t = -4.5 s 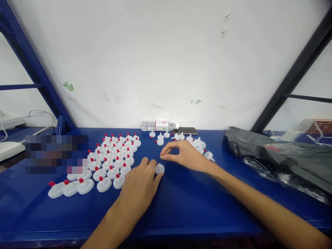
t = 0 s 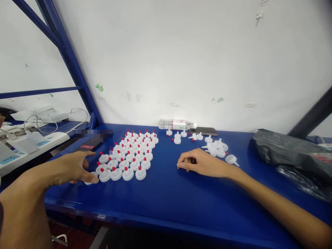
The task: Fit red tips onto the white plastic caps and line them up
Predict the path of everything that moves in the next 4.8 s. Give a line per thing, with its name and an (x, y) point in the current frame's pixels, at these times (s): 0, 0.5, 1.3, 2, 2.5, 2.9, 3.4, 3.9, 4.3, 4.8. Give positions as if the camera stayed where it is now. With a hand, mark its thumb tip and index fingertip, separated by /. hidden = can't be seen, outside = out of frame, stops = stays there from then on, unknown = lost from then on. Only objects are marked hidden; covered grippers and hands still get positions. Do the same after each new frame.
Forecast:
white plastic cap: (90, 179) (91, 179) (91, 179) (91, 179) (91, 179) (91, 179) (98, 179) (99, 177) (101, 176) (102, 175)
right hand: (179, 165)/(180, 171) (177, 165)/(179, 171) (85, 236)/(86, 201) (96, 216)/(93, 192) (159, 134)/(160, 130) (151, 132)/(155, 132) (147, 133)/(152, 132) (156, 129)/(157, 128) (153, 130)/(156, 129) (165, 134)/(162, 131)

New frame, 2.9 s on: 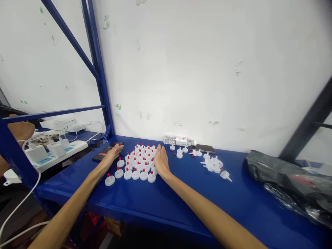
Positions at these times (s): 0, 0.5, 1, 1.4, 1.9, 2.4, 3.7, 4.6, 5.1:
white plastic cap: (109, 181) (115, 182) (116, 181) (117, 180) stops
white plastic cap: (179, 155) (179, 155) (179, 155) (179, 155) hidden hidden (181, 173) (181, 174) (178, 188)
group of red-tipped white caps: (140, 163) (139, 163) (144, 162) (145, 161) (146, 159) stops
left hand: (119, 142)/(125, 145) (129, 145)/(135, 148) (139, 182)/(137, 154) (142, 176)/(140, 152) (166, 163)/(169, 161) (176, 171)/(176, 178) (177, 176)/(177, 180) (175, 173)/(177, 175) (177, 180)/(180, 186)
right hand: (160, 146)/(162, 146) (156, 147)/(159, 146) (163, 144)/(163, 143) (161, 144)/(162, 143) (171, 148)/(168, 146) (175, 154)/(174, 155) (180, 166)/(179, 167) (178, 171)/(179, 171) (189, 195)/(177, 179)

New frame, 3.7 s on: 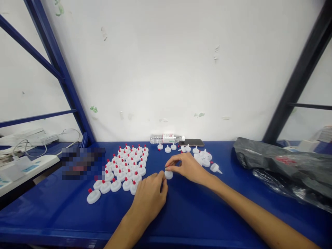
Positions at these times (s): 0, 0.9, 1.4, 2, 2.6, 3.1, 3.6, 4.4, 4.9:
white plastic cap: (169, 174) (168, 177) (166, 193) (113, 204) (105, 198) stops
white plastic cap: (168, 149) (168, 149) (168, 149) (168, 149) (167, 149) (162, 167) (160, 168) (162, 169) (163, 171)
small red tip: (166, 169) (165, 171) hidden hidden hidden hidden (103, 191) stops
left hand: (163, 180)/(164, 184) (160, 178)/(163, 179) (163, 185)/(167, 192) (111, 197)/(110, 200) (110, 181)/(105, 183) (124, 177)/(121, 180) (161, 189)/(162, 183) (165, 182)/(167, 172) (166, 182)/(168, 176)
right hand: (166, 168)/(165, 169) (164, 174)/(165, 174) (175, 202)/(162, 185) (170, 188)/(164, 178) (172, 154)/(168, 151) (161, 164)/(159, 164) (157, 150)/(157, 147) (161, 163)/(161, 162) (160, 166)/(159, 165)

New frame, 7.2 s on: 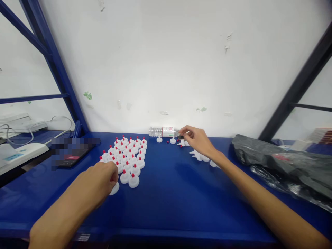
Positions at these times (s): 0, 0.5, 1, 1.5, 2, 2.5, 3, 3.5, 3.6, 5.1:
white plastic cap: (182, 142) (186, 143) (186, 141) (171, 168) (169, 191) (168, 185) (169, 176) (169, 174) (169, 175) (146, 195)
small red tip: hidden hidden hidden hidden (181, 145) (181, 146) (169, 152) (167, 168) (167, 167) (146, 188)
right hand: (183, 137)/(178, 136) (183, 143)/(181, 139) (181, 143)/(180, 139) (172, 164)/(161, 158) (184, 146)/(181, 145) (182, 147)/(183, 150) (170, 153)/(170, 154) (170, 171)/(167, 169) (169, 171)/(167, 169) (144, 194)/(142, 189)

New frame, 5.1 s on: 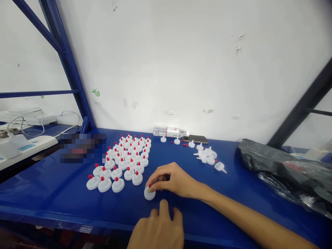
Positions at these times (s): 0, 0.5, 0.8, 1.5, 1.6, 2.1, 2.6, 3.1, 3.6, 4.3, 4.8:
white plastic cap: (149, 193) (140, 193) (128, 185) (124, 181) stops
white plastic cap: (191, 144) (191, 144) (191, 144) (191, 144) (191, 144) (178, 158) stops
small red tip: (150, 186) (142, 188) (129, 182) (123, 175) stops
small red tip: hidden hidden hidden hidden hidden hidden hidden hidden hidden (191, 137) (177, 152)
right hand: (148, 192)/(145, 187) (158, 162)/(154, 172) (157, 163)/(155, 173) (191, 141)/(189, 143) (192, 141)/(190, 144) (178, 154)/(176, 154) (207, 141)/(206, 143) (208, 141)/(206, 143) (205, 147)/(203, 147) (193, 138)/(191, 140) (178, 153)/(176, 154)

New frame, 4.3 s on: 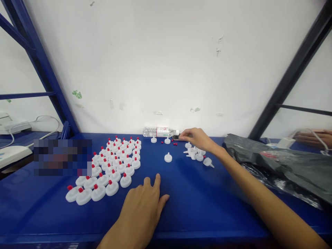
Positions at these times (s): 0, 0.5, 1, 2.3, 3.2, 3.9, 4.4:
white plastic cap: (168, 158) (168, 158) (167, 159) (127, 196) (125, 191) stops
white plastic cap: (168, 140) (168, 140) (168, 140) (168, 140) (166, 142) (163, 150) (163, 150)
small red tip: (179, 136) (166, 152) (166, 154) (128, 189) (124, 184) stops
left hand: (161, 192)/(159, 175) (163, 194)/(159, 175) (163, 194)/(158, 176) (170, 237)/(165, 215) (167, 234)/(168, 197) (167, 233)/(169, 198) (169, 231)/(168, 197)
right hand: (182, 137)/(180, 139) (167, 153)/(166, 155) (167, 155)/(165, 157) (150, 188)/(129, 206) (167, 147)/(164, 140) (177, 141)/(171, 139) (174, 146)/(173, 149)

